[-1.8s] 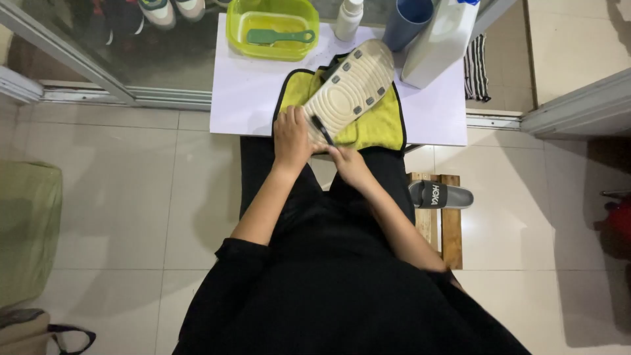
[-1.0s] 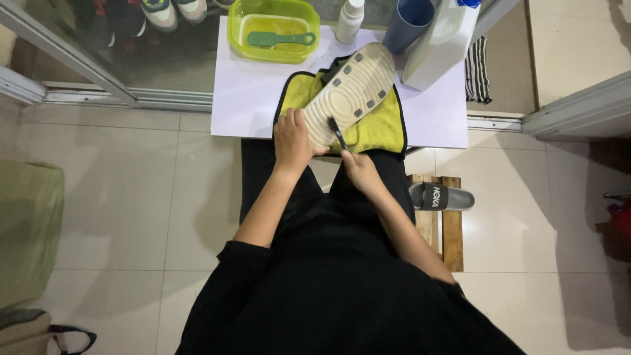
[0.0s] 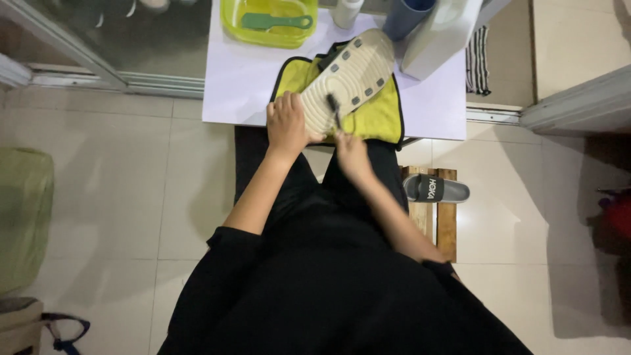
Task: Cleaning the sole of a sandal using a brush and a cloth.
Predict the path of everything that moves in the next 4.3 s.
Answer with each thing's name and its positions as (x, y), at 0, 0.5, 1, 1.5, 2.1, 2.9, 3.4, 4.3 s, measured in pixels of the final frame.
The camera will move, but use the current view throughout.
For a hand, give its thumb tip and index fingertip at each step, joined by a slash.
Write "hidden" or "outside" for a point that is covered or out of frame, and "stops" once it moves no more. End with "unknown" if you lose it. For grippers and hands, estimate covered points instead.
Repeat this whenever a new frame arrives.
small black brush: (336, 115) (353, 109) (343, 125) (348, 134) (360, 118) (333, 123) (347, 101) (357, 122)
left hand: (310, 131)/(298, 99) (331, 131)/(307, 84) stops
right hand: (337, 136)/(337, 147) (357, 129)/(356, 141) (347, 142)/(349, 152) (354, 146)/(355, 163) (370, 131)/(370, 147) (337, 138)/(345, 153) (351, 116)/(360, 127) (361, 139)/(365, 155)

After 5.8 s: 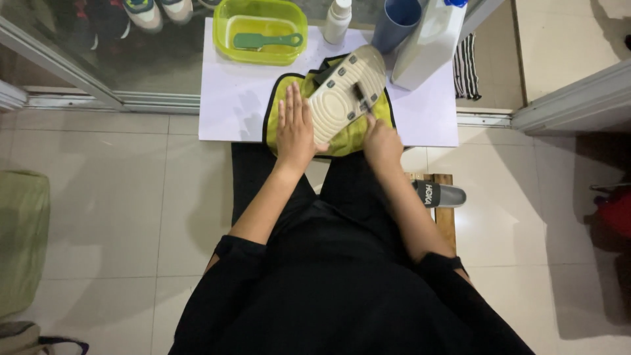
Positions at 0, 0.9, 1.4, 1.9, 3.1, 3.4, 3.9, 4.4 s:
small black brush: (366, 105) (371, 99) (390, 76) (385, 93) (365, 117) (356, 127) (374, 111) (369, 112)
right hand: (368, 118)/(377, 131) (374, 110)/(381, 128) (391, 84)/(396, 104) (386, 102)/(394, 120) (367, 131)/(370, 149) (359, 138)/(365, 157) (377, 121)/(384, 139) (373, 124)/(377, 139)

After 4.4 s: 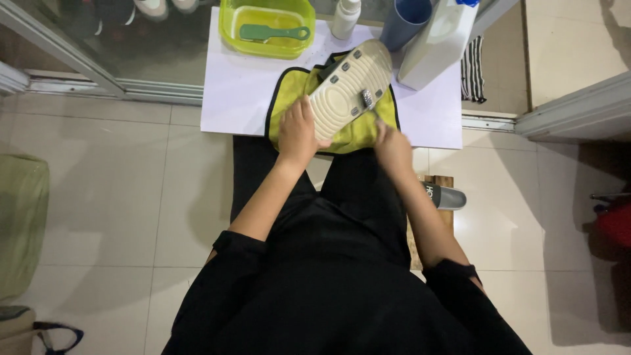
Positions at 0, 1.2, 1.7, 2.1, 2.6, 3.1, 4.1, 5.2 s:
small black brush: (374, 110) (365, 117) (376, 100) (379, 121) (332, 120) (341, 98) (332, 146) (324, 140)
left hand: (327, 147)/(306, 95) (329, 143)/(306, 97) (327, 145)/(303, 98) (312, 154)/(278, 112) (319, 150)/(289, 108) (317, 150)/(289, 111) (316, 148)/(288, 113) (321, 145)/(292, 108)
right hand: (377, 123)/(380, 138) (369, 129)/(373, 149) (377, 112)/(376, 135) (380, 134)/(374, 145) (338, 138)/(347, 135) (343, 113)/(353, 120) (341, 161)/(351, 153) (340, 158)/(342, 144)

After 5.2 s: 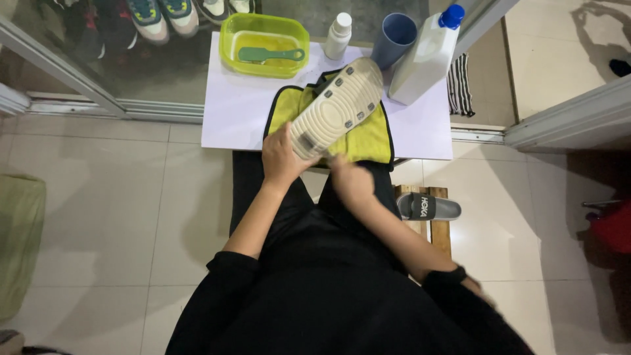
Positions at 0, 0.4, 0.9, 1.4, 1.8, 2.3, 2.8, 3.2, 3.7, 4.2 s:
small black brush: (321, 152) (321, 126) (325, 143) (354, 134) (348, 141) (368, 103) (378, 73) (378, 67) (343, 104) (307, 157)
right hand: (337, 169)/(339, 156) (342, 143)/(340, 133) (340, 159)/(344, 154) (366, 156)/(368, 147) (362, 160)/(364, 150) (380, 125)/(382, 119) (384, 88)/(391, 93) (383, 80)/(391, 88) (354, 114)/(358, 116) (318, 171)/(325, 167)

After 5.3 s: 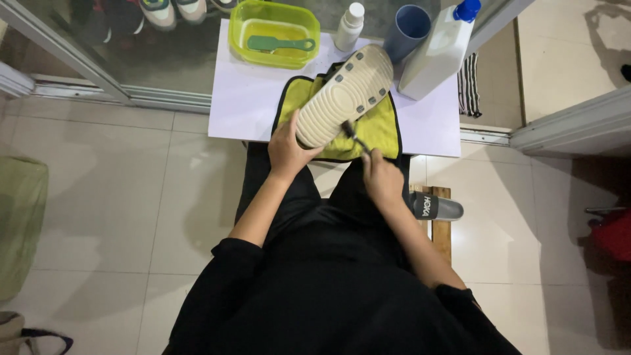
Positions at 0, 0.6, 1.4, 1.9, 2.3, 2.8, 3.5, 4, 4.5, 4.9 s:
small black brush: (359, 142) (320, 154) (326, 142) (332, 145) (344, 157) (327, 125) (318, 112) (326, 115) (339, 120) (355, 134)
right hand: (362, 157)/(372, 160) (327, 172)/(336, 175) (330, 157)/(334, 164) (337, 159)/(338, 166) (352, 172)/(352, 181) (334, 136)/(344, 146) (320, 124)/(325, 136) (332, 123)/(337, 135) (344, 125)/(351, 140) (363, 139)/(368, 153)

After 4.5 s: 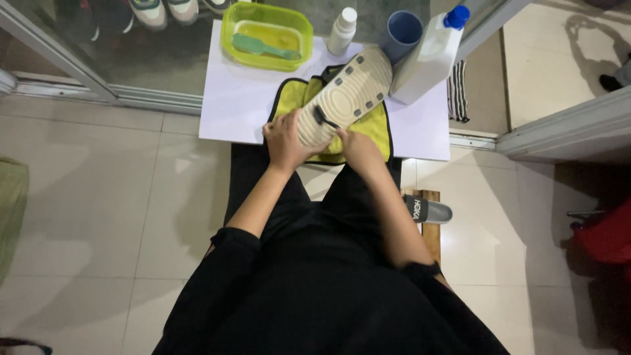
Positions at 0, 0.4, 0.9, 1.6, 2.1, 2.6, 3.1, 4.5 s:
small black brush: (330, 122) (346, 137) (347, 138) (368, 138) (338, 107) (332, 96) (344, 104) (366, 101)
right hand: (335, 128)/(342, 143) (354, 142)/(359, 156) (356, 143)/(360, 156) (377, 147)/(372, 165) (342, 118)/(356, 127) (336, 105)/(344, 117) (346, 112)/(355, 122) (371, 104)/(382, 117)

